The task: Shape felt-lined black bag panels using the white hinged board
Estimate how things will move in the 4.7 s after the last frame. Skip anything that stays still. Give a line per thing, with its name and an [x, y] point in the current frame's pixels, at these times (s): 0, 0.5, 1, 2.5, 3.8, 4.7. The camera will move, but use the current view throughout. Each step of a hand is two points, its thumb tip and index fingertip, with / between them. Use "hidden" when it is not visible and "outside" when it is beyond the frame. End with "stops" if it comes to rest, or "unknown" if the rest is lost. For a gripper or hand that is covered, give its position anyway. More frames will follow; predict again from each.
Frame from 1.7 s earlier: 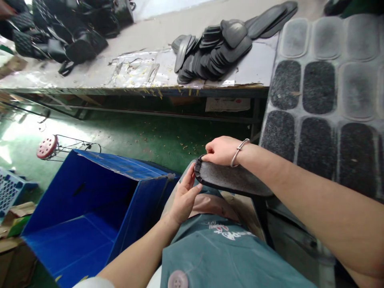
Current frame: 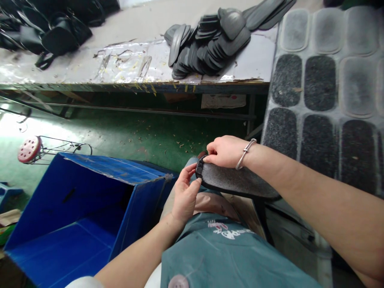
felt-lined black bag panel: [237, 181] [237, 181] [237, 180] [231, 176] [234, 178] [241, 185]
left hand: [201, 178]/[198, 165] [201, 179]/[198, 165] [199, 172]/[199, 167] [207, 158]/[207, 155] [219, 162]/[218, 152] [273, 171]/[263, 172]
right hand: [205, 160]/[213, 161] [204, 160]/[213, 161] [205, 160]/[213, 162] [295, 192]/[278, 179] [276, 168]/[270, 168] [283, 174]/[274, 174]

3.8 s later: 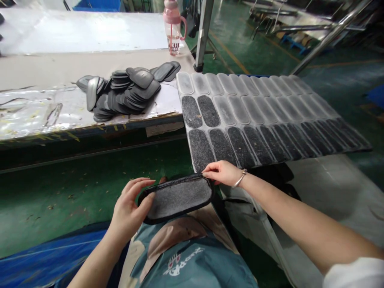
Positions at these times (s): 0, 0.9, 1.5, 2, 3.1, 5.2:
felt-lined black bag panel: [176, 199] [184, 203] [188, 200] [192, 197] [192, 194] [154, 190]
left hand: [156, 192]/[155, 183] [201, 179]/[198, 182] [199, 178]/[200, 178] [196, 186]/[200, 177] [193, 183]/[203, 174] [191, 189]/[199, 174]
right hand: [203, 175]/[202, 175] [209, 177]/[205, 179] [201, 173]/[211, 180] [197, 173]/[207, 177] [202, 173]/[207, 179] [214, 189]/[208, 178]

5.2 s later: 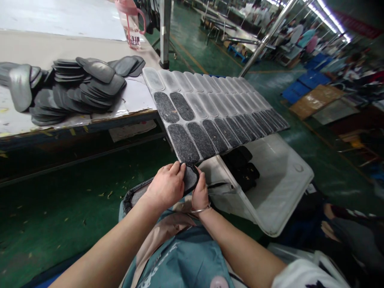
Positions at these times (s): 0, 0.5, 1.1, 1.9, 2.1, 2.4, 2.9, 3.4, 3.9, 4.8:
felt-lined black bag panel: [144, 190] [147, 190] [187, 181] [182, 187] [182, 186] [180, 185] [175, 189] [171, 191] [172, 192] [174, 188]
left hand: [183, 179]/[187, 165] [184, 178]/[187, 165] [183, 178]/[189, 165] [184, 173]/[190, 166] [183, 174]/[190, 167] [183, 173]/[190, 166] [156, 175]/[154, 170] [137, 189]/[143, 185] [139, 188]/[142, 186] [128, 212]/[132, 195]
right hand: [202, 175]/[194, 167] [203, 171]/[194, 165] [201, 173]/[196, 164] [192, 160]/[191, 164] [188, 163]/[190, 167] [189, 164]/[188, 167] [188, 166]/[190, 167] [189, 159]/[186, 165] [192, 164]/[195, 173] [200, 166]/[193, 164]

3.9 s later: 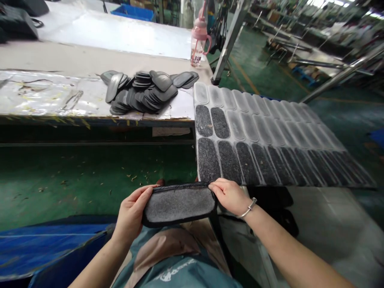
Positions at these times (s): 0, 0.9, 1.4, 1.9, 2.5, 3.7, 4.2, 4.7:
felt-lined black bag panel: [179, 205] [183, 202] [180, 204] [167, 210] [176, 206] [176, 205] [194, 195] [179, 202]
left hand: [153, 188]/[156, 186] [137, 207]/[145, 191] [140, 213]/[147, 190] [143, 209]/[148, 190] [142, 210]/[145, 192] [141, 209]/[147, 197] unknown
right hand: [210, 184]/[210, 195] [218, 190]/[211, 184] [210, 200]/[211, 185] [152, 192]/[149, 190] [151, 193]/[151, 190] [205, 170]/[202, 171] [204, 185]/[214, 187] [208, 183]/[210, 186]

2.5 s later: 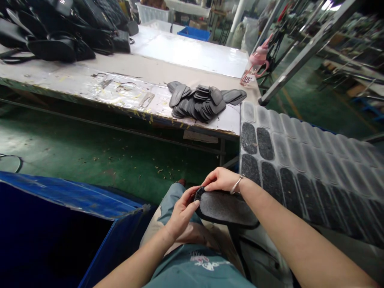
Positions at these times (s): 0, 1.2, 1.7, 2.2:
felt-lined black bag panel: [227, 208] [225, 207] [239, 204] [224, 206]
right hand: [205, 190]/[201, 188] [256, 186]/[249, 185] [250, 198]/[257, 204] [253, 198]/[253, 202]

